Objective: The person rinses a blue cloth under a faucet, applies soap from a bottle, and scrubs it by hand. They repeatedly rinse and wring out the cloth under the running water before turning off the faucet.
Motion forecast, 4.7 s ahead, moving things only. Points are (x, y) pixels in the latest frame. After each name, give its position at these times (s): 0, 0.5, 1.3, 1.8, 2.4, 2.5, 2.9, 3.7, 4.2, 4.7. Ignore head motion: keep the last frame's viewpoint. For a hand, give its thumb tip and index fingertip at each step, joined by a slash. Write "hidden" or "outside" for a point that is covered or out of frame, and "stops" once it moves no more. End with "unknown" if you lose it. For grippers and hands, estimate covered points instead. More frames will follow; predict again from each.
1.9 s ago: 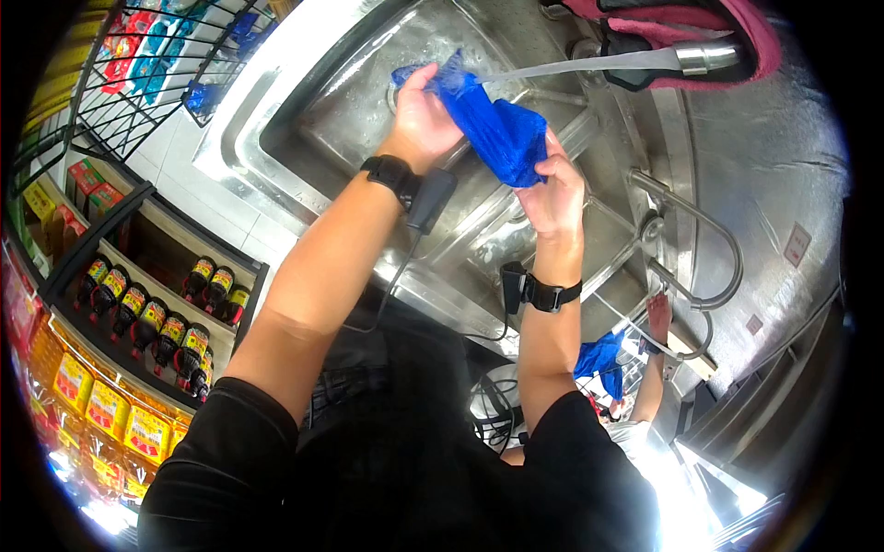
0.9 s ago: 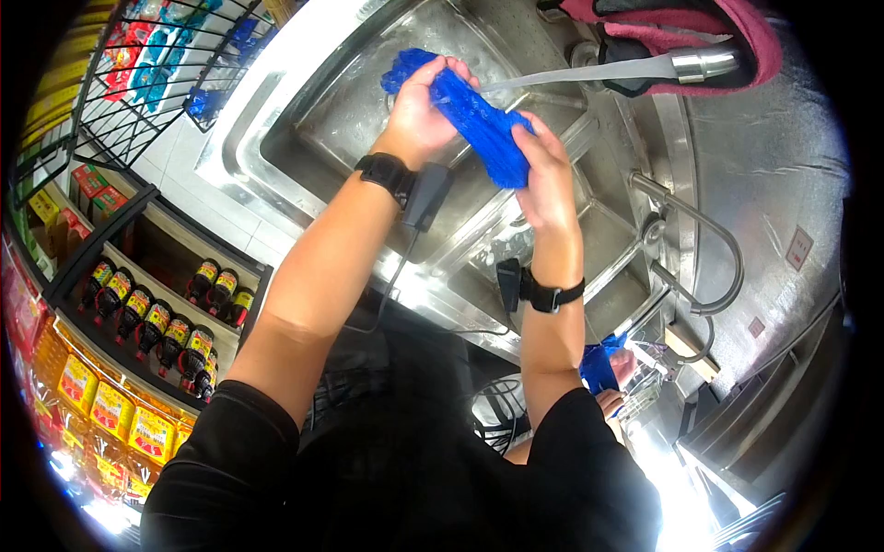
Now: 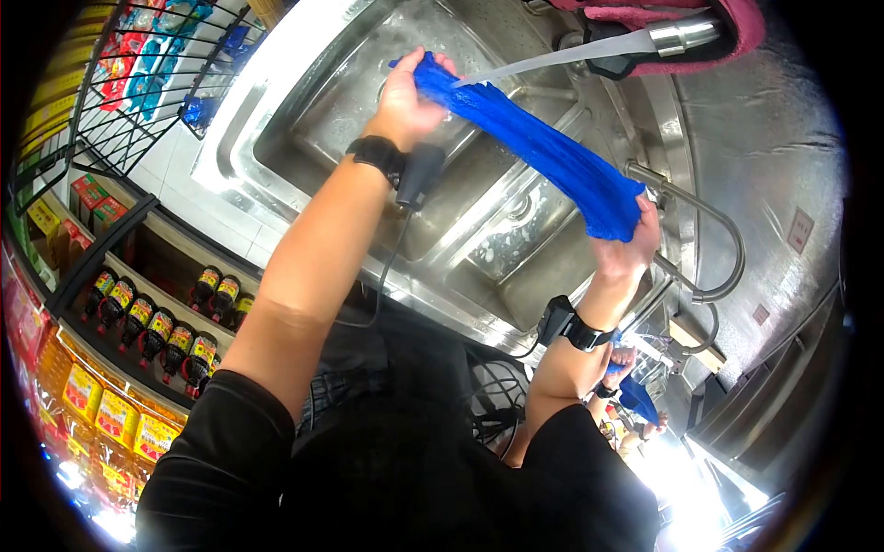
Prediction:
blue cloth: (541, 145) (468, 114) (456, 106) (452, 92) (438, 121) (438, 133) (423, 147) (406, 152) (429, 160) (414, 165)
left hand: (419, 48)/(433, 55) (450, 81)/(463, 75) (475, 81)/(480, 89) (451, 43)/(452, 53) (458, 126)/(460, 117) (462, 147)/(466, 128) (441, 155)/(449, 142) (430, 163)/(426, 161) (404, 151)/(405, 134) (407, 141)/(415, 132)
right hand: (638, 196)/(623, 172) (513, 105)/(485, 85) (515, 52)/(511, 47) (430, 132)/(456, 83) (457, 125)/(446, 79) (455, 129)/(438, 83) (441, 143)/(430, 97) (431, 140)/(430, 128) (413, 161)/(417, 149) (406, 166)/(397, 155)

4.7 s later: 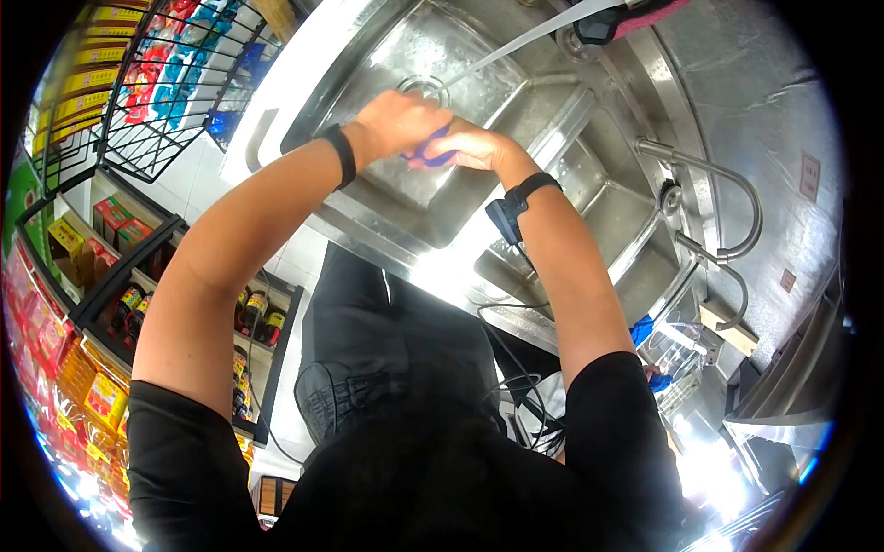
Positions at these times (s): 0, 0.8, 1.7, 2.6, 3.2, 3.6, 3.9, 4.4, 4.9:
blue cloth: (432, 149) (444, 146) (439, 92) (476, 107) (464, 83) (436, 83) (461, 88) (447, 75) (396, 58)
left hand: (424, 127)/(430, 118) (430, 117)/(435, 114) (444, 63)/(456, 89) (479, 55)/(484, 58) (457, 62)/(454, 50) (457, 71)/(455, 70) (471, 56)/(473, 57) (458, 47)/(461, 55) (397, 21)/(414, 42)
right hand: (425, 149)/(416, 141) (430, 145)/(431, 144) (451, 94)/(451, 46) (494, 75)/(468, 75) (493, 53)/(457, 60) (464, 52)/(449, 55) (496, 69)/(479, 60) (482, 44)/(469, 38) (478, 50)/(469, 49)

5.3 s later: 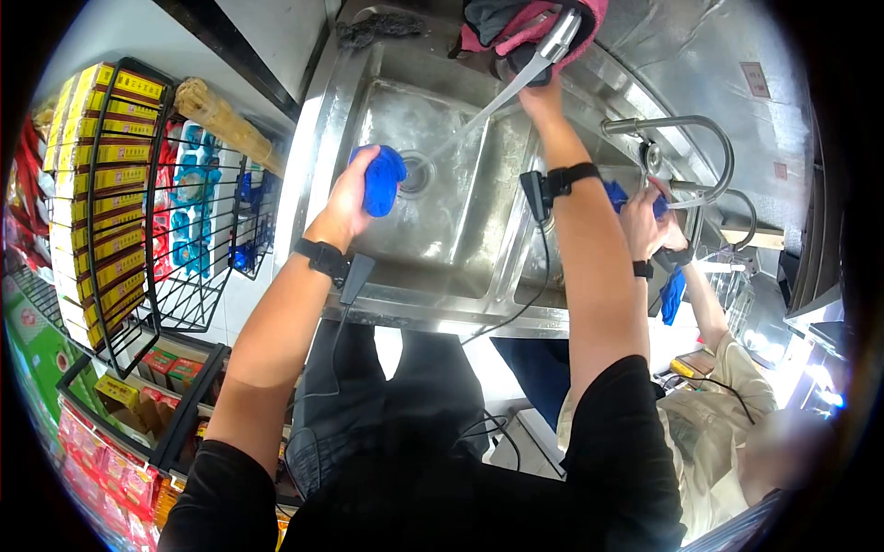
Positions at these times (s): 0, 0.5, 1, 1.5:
right hand: (514, 73)/(525, 55) (507, 47)/(519, 25) (511, 44)/(522, 26) (496, 73)/(504, 68)

